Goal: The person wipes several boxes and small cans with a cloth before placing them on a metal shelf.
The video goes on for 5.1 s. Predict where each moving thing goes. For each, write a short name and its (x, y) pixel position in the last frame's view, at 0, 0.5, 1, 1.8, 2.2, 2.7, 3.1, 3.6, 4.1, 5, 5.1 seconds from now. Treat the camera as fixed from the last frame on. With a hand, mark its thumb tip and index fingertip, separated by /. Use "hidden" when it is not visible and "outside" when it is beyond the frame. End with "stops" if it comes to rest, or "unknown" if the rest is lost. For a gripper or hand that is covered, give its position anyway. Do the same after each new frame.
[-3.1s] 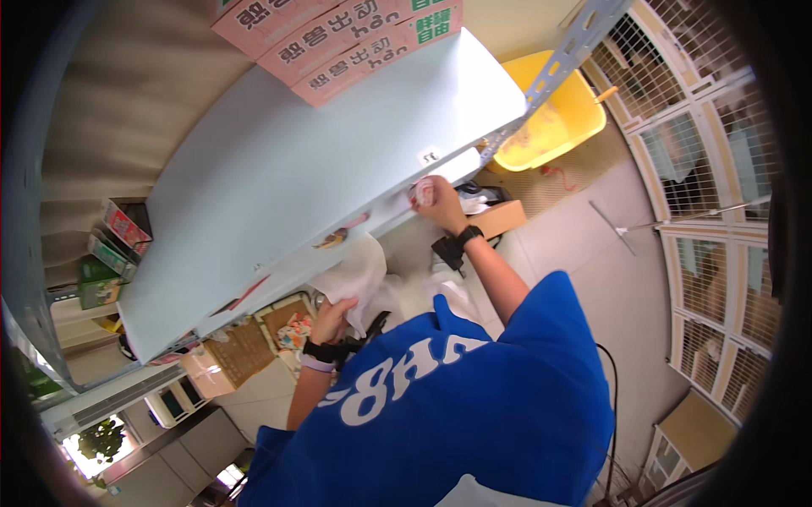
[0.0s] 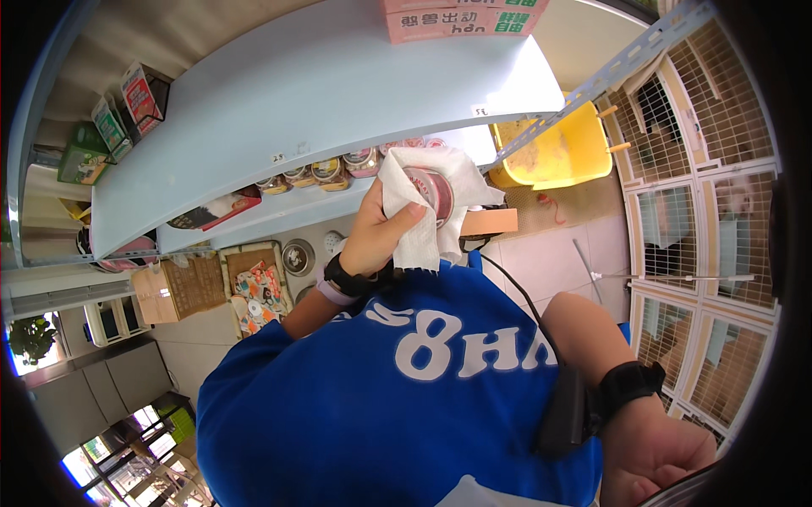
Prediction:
white wiping cloth: (429, 203) (429, 192) (460, 171) (473, 181) (458, 173) (445, 182) (387, 139) (348, 164) (387, 175) (391, 195) (400, 178)
small pink pet food can: (428, 195) (435, 178) (467, 167) (486, 182) (478, 194) (468, 202) (393, 151) (359, 189) (389, 203) (395, 216) (402, 189)
left hand: (418, 203)/(412, 164) (403, 171)/(415, 147) (466, 190)/(445, 128) (459, 165)/(470, 154) (468, 184)/(470, 161) (439, 167)/(451, 152) (385, 160)/(380, 122) (353, 208)/(342, 162) (375, 173)/(379, 164) (385, 192)/(392, 173) (393, 191)/(402, 161)

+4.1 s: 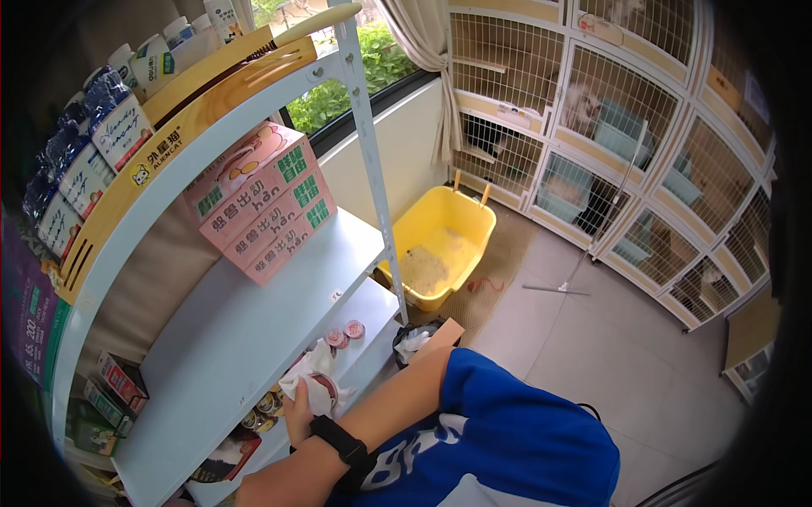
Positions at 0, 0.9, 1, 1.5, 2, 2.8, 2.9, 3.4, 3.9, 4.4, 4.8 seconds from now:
white wiping cloth: (308, 375) (317, 385) (311, 373) (308, 355) (311, 376) (331, 377) (334, 383) (341, 374) (350, 372) (331, 361) (323, 338)
small pink pet food can: (322, 390) (329, 396) (317, 378) (316, 361) (325, 364) (338, 368) (340, 370) (347, 367) (324, 361) (355, 330) (359, 340)
left hand: (298, 378)/(301, 371) (310, 386)/(309, 372) (311, 383)/(307, 361) (292, 363)/(293, 349) (322, 391)/(312, 367) (306, 370)/(319, 356) (325, 374)/(328, 354) (322, 365)/(329, 353) (334, 360)/(331, 346) (312, 364)/(321, 347) (343, 389)/(333, 350)
right hand: outside outside outside (335, 390)/(315, 361) (337, 407)/(310, 376) (337, 395)/(314, 358) (339, 393)/(323, 351) (346, 390)/(329, 352) (339, 390)/(323, 353) (347, 350)/(355, 308) (352, 332)/(347, 323)

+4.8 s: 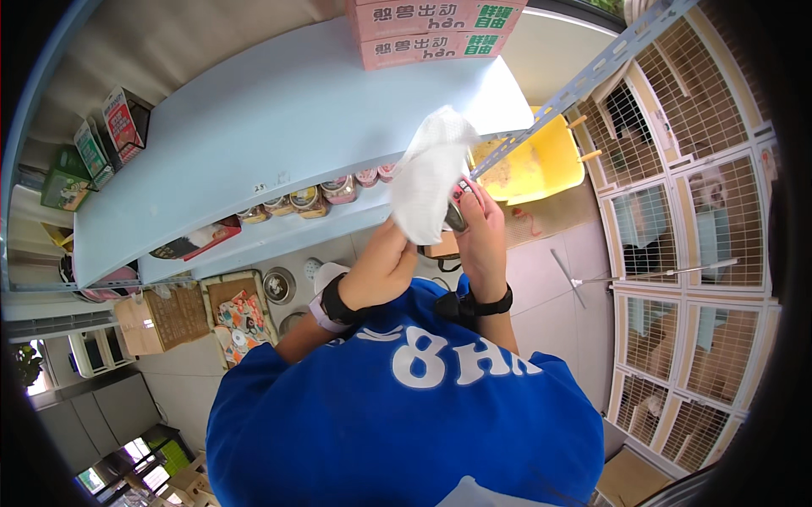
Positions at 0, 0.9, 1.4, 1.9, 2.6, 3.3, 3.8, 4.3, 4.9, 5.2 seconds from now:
white wiping cloth: (428, 175) (415, 211) (407, 205) (418, 220) (359, 188) (374, 198) (373, 202) (412, 199) (409, 209) (402, 207)
small pink pet food can: (459, 203) (456, 206) (437, 217) (435, 226) (444, 205) (446, 209) (461, 208) (436, 221) (432, 228) (426, 217)
left hand: (405, 247)/(431, 196) (420, 226)/(422, 198) (416, 223)/(422, 206) (424, 221)/(428, 191) (367, 188)/(369, 158) (394, 204)/(385, 168) (414, 215)/(402, 148) (424, 203)/(414, 172) (427, 217)/(426, 186) (409, 202)/(416, 182)
right hand: (463, 191)/(455, 175) (493, 181)/(442, 188) (459, 196)/(425, 190) (448, 205)/(418, 194) (426, 228)/(458, 175) (440, 232)/(449, 174) (438, 240)/(463, 171) (407, 223)/(429, 175) (407, 235)/(424, 183) (408, 240)/(429, 185)

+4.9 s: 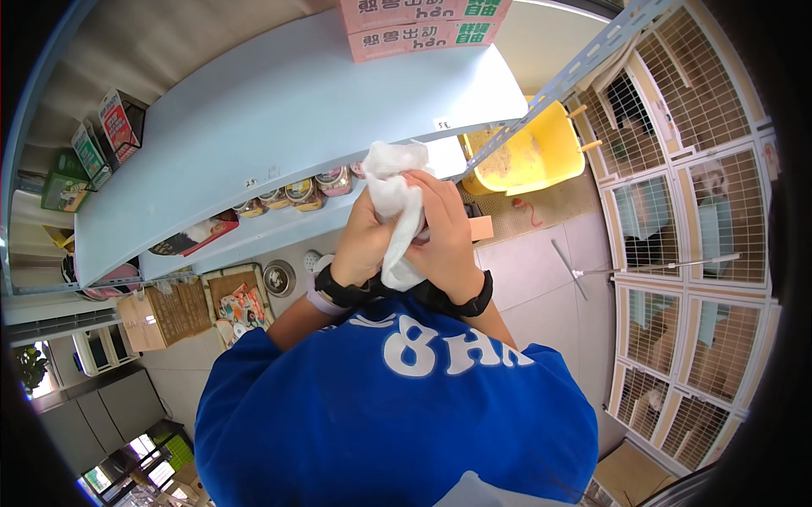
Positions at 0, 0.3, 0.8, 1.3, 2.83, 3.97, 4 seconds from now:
white wiping cloth: (397, 203) (390, 200) (386, 200) (393, 195) (395, 202) (374, 210) (376, 213)
small pink pet food can: (420, 222) (413, 210) (412, 215) (419, 215) (421, 213) (409, 233) (408, 235)
left hand: (415, 211)/(414, 179) (396, 196)/(405, 174) (395, 192)/(402, 173) (399, 190)/(409, 176) (400, 193)/(410, 182) (385, 214)/(393, 190) (386, 219)/(396, 194)
right hand: (396, 229)/(410, 176) (396, 234)/(415, 178) (392, 231)/(411, 182) (389, 229)/(415, 184) (396, 229)/(429, 184) (389, 245)/(405, 191) (388, 247)/(402, 192)

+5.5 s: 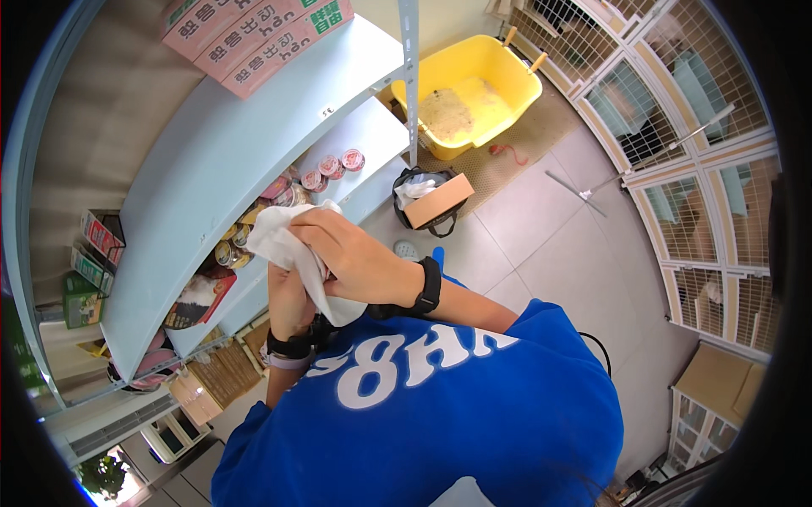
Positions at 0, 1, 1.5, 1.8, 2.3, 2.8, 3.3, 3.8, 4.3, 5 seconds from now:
white wiping cloth: (289, 251) (384, 400) (432, 288) (442, 245) (385, 228) (324, 183) (294, 164) (285, 173) (310, 177) (257, 228)
small pink pet food can: hidden (414, 431) (490, 328) (455, 299) (386, 244) (318, 188) (277, 171) (263, 178) (286, 183) (348, 68)
left hand: (302, 251)/(303, 229) (385, 399)/(379, 375) (442, 289)/(443, 269) (467, 261)/(458, 229) (407, 236)/(386, 205) (333, 183)/(328, 154) (298, 165)/(298, 142) (287, 175)/(296, 155) (293, 171)/(312, 156) (218, 243)/(237, 212)
right hand: (315, 282)/(291, 235) (413, 422)/(387, 408) (459, 331)/(461, 290) (471, 287)/(465, 241) (408, 258)/(381, 205) (328, 209)/(299, 158) (294, 192)/(274, 137) (293, 196)/(268, 146) (310, 198)/(296, 150) (341, 83)/(362, 47)

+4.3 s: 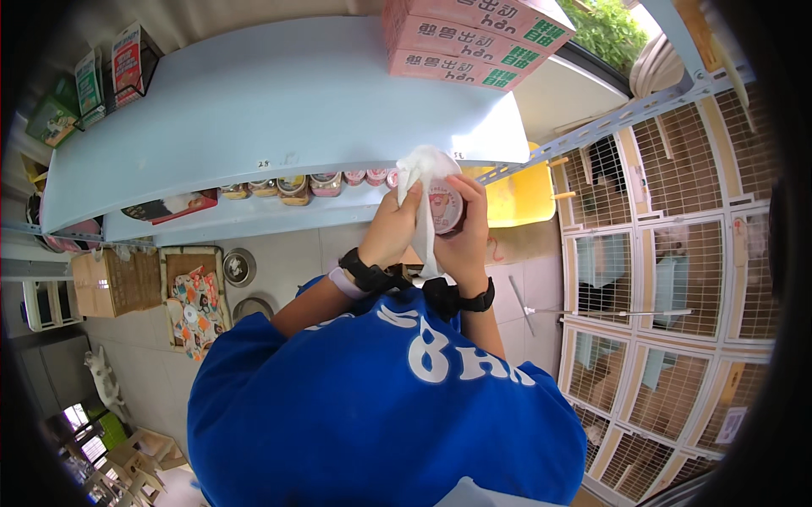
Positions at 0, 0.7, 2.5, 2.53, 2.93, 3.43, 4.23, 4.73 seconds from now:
white wiping cloth: (420, 196) (337, 200) (333, 208) (338, 208) (395, 203) (395, 202) (393, 219) (416, 236)
small pink pet food can: (444, 207) (484, 129) (482, 122) stops
small pink pet food can: (393, 179) (393, 179) (436, 218) (439, 217) (426, 201) (419, 225) (421, 237) (442, 232)
left hand: (415, 183)/(429, 180) (289, 185)/(322, 168) (363, 211)/(354, 183) (380, 213)/(372, 185) (414, 207)/(417, 172) (395, 187)/(404, 197) (405, 221)/(412, 204) (433, 255)/(430, 204)
right hand: (421, 218)/(451, 180) (465, 132)/(497, 118) (433, 238)/(439, 201) (440, 237)/(446, 195) (404, 221)/(426, 168) (398, 226)/(405, 184) (383, 252)/(409, 196) (398, 254)/(424, 201)

